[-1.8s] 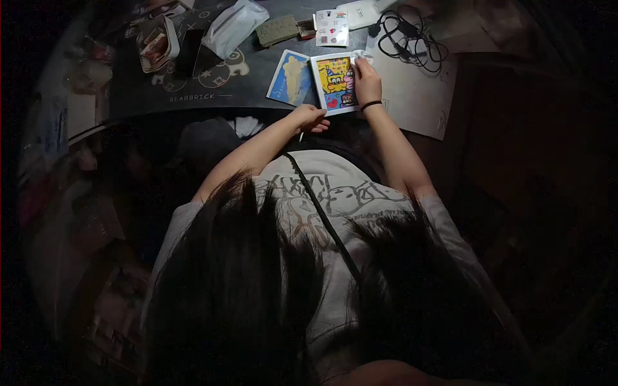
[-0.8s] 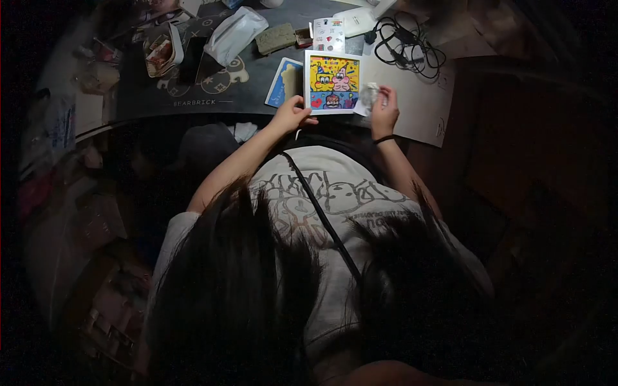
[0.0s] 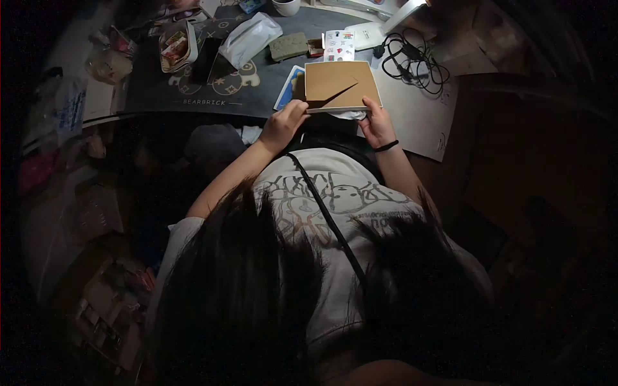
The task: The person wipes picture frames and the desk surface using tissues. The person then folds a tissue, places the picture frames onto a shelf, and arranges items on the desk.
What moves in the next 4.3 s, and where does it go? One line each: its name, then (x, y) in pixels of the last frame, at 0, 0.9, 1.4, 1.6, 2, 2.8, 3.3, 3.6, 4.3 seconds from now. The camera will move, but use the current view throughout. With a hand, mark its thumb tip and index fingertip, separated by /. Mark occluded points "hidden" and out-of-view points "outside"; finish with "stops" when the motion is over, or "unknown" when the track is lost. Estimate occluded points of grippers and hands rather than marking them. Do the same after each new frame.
white frame with cartoon picture: (342, 86) (327, 91) (326, 82) (317, 77) (316, 78) (308, 80) (314, 94) (311, 97) (318, 101)
crumpled white tissue: (350, 115) (361, 63) (322, 70) (312, 98) (327, 78) (342, 103) (336, 105) (333, 106) (365, 98)
left hand: (305, 115)/(306, 106) (308, 72)/(314, 67) (293, 65)/(301, 63) (284, 62)/(290, 64) (284, 62)/(290, 61) (277, 62)/(280, 64) (292, 68)/(296, 69) (291, 70)/(294, 73) (294, 79)/(297, 82)
right hand: (367, 98)/(360, 95) (346, 77)/(340, 60) (322, 96)/(304, 81) (331, 121)/(308, 113) (343, 90)/(333, 77) (349, 99)/(348, 95) (327, 112)/(310, 99) (338, 105)/(325, 85) (354, 95)/(345, 71)

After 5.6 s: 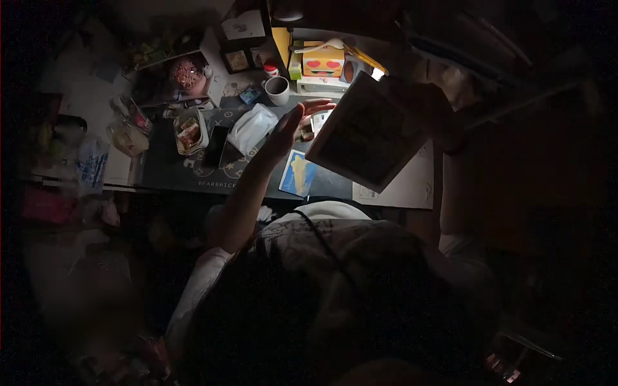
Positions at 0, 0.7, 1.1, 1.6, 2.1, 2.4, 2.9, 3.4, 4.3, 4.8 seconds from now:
white frame with cartoon picture: (370, 132) (377, 185) (384, 191) (376, 177) (317, 156) (294, 158) (228, 176) (197, 171) (189, 166) (186, 184)
white lidded cup: hidden hidden hidden hidden hidden hidden hidden (227, 64) (226, 66) (144, 142)
left hand: (300, 105)/(328, 101) (349, 161)/(354, 173) (358, 162)/(362, 173) (358, 171)/(360, 166) (302, 162)/(301, 159) (269, 165)/(273, 163) (206, 189)/(215, 175) (182, 175)/(190, 173) (175, 175)/(178, 182) (172, 193)/(179, 197)
right hand: (402, 101)/(395, 93) (395, 158)/(393, 157) (403, 167)/(401, 166) (384, 150)/(382, 146) (310, 129)/(310, 128) (282, 126)/(285, 125) (231, 148)/(223, 143) (241, 113)/(239, 106) (227, 59)/(234, 52) (141, 144)/(138, 132)

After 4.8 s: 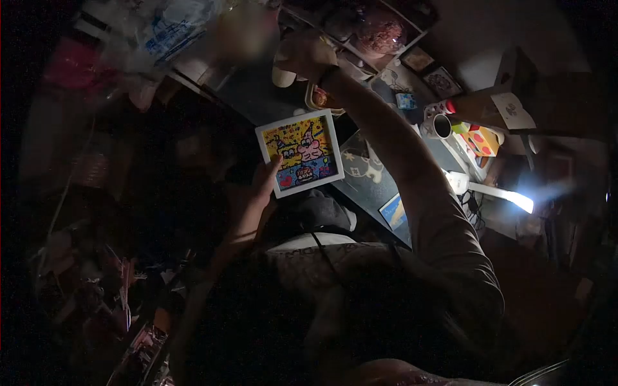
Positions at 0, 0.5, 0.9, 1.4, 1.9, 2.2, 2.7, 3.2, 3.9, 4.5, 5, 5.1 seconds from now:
white frame with cartoon picture: (300, 152) (306, 153) (318, 152) (318, 148) (299, 164) (302, 172) (301, 166) (316, 168) (351, 164) (360, 163) (363, 170) (362, 170)
small red-capped bottle: (439, 108) (439, 108) (440, 106) (440, 104) (290, 93) (271, 100) stops
white soft tissue pack: (397, 140) (397, 140) (397, 140) (397, 140) (397, 140) (397, 140) (397, 140) (397, 140) (461, 218) (458, 251) stops
left hand: (280, 156)/(275, 156) (283, 153)/(283, 155) (294, 154)/(290, 157) (296, 151)/(291, 147) (277, 166)/(281, 167) (277, 194)/(272, 187) (275, 173)/(278, 175) (308, 178)/(299, 172) (343, 168)/(342, 166) (354, 162)/(341, 157) (351, 166)/(338, 166) (349, 167)/(337, 166)
right hand: (278, 66)/(281, 45) (267, 86)/(266, 55) (437, 89)/(449, 83) (445, 100)/(450, 90) (297, 94)/(298, 77) (270, 103)/(266, 90) (272, 100)/(264, 80) (407, 154)/(407, 140) (457, 237)/(464, 236) (459, 213)/(471, 215) (429, 125)/(453, 129) (431, 129)/(452, 133)

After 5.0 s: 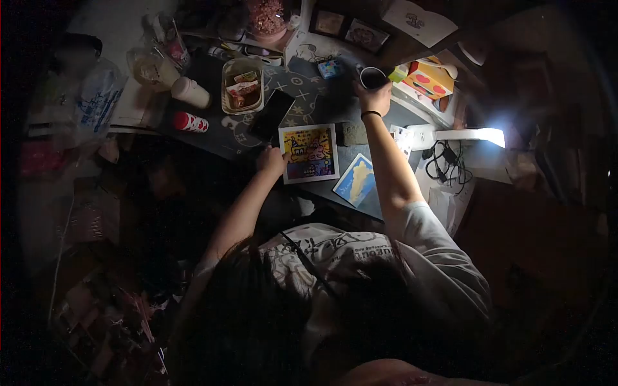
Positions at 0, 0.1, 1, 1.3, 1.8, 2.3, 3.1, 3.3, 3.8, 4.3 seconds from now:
crumpled white tissue: hidden hidden (395, 139) (396, 159) (375, 130) (314, 123) (310, 115) (340, 99) (321, 121) (335, 120)
white mug: (372, 81) (373, 84) (396, 117) stops
black frame with floral picture: (367, 36) (367, 36) (367, 36) (366, 39) (327, 65) (314, 104) (323, 115) (325, 123) (325, 121) (315, 116)
left hand: (289, 154)/(277, 158) (288, 155)/(276, 158) (368, 23)/(369, 14) (358, 23)/(356, 13) (308, 54)/(301, 52) (293, 99)/(290, 101) (308, 124)/(302, 121) (311, 132)/(308, 129) (307, 129)/(302, 127) (299, 124)/(295, 125)
right hand: (356, 84)/(388, 79) (360, 87)/(387, 84) (401, 135)/(422, 134) (399, 156)/(411, 149) (372, 131)/(378, 124) (322, 131)/(318, 122) (322, 120)/(320, 106) (340, 111)/(341, 96) (329, 123)/(327, 111) (333, 129)/(335, 116)

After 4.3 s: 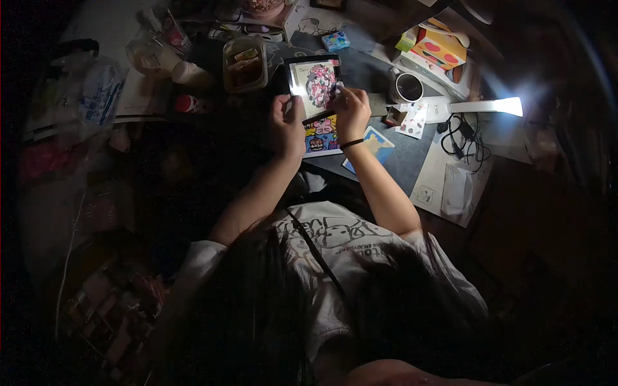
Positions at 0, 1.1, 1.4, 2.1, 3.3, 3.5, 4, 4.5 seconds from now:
crumpled white tissue: (338, 91) (302, 127) (324, 105) hidden hidden hidden hidden hidden
black frame with floral picture: (316, 88) (297, 101) (288, 100) (295, 113) (306, 104) (315, 122) (312, 128) (310, 132)
left hand: (297, 97)/(295, 99) (309, 97)/(326, 85) (314, 95)/(330, 80) (312, 103)/(327, 96) (260, 94)/(287, 89) (287, 122)/(294, 114) (301, 141)/(286, 132) (303, 149)/(286, 144)
right hand: (336, 101)/(337, 87) (317, 135)/(306, 121) (330, 123)/(324, 111) (292, 107)/(286, 99) (345, 92)/(332, 86) (339, 105)/(331, 95) (334, 132)/(337, 126) (336, 120)/(339, 123)

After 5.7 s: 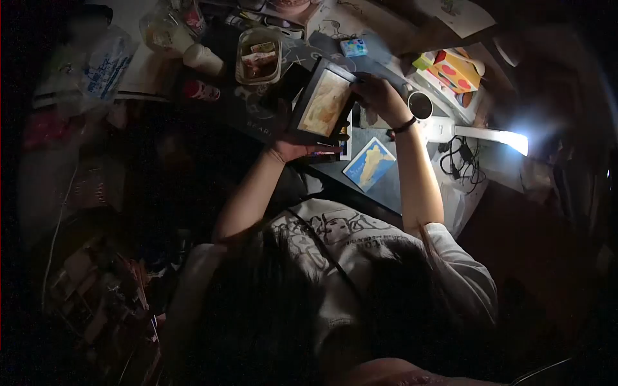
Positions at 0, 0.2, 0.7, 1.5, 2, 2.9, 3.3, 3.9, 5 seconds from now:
crumpled white tissue: (368, 114) (366, 125) (378, 99) (320, 126) (334, 85) (301, 114) (338, 92) (346, 91) (331, 84)
black frame with sepia picture: (324, 101) (323, 113) (322, 115) (319, 112) (325, 120) (327, 109) (329, 114) (319, 107) (327, 113)
left hand: (281, 98)/(328, 99) (292, 105)/(330, 108) (289, 112)/(327, 108) (292, 109)/(323, 106) (304, 111)/(330, 110) (315, 125)/(322, 113) (304, 107)/(329, 101) (293, 101)/(323, 98) (307, 107)/(332, 104)
right hand: (356, 87)/(351, 81) (350, 100)/(347, 92) (370, 98)/(374, 89) (327, 134)/(326, 126) (332, 103)/(334, 91) (311, 123)/(307, 115) (341, 84)/(338, 75) (347, 93)/(343, 86) (330, 105)/(331, 94)

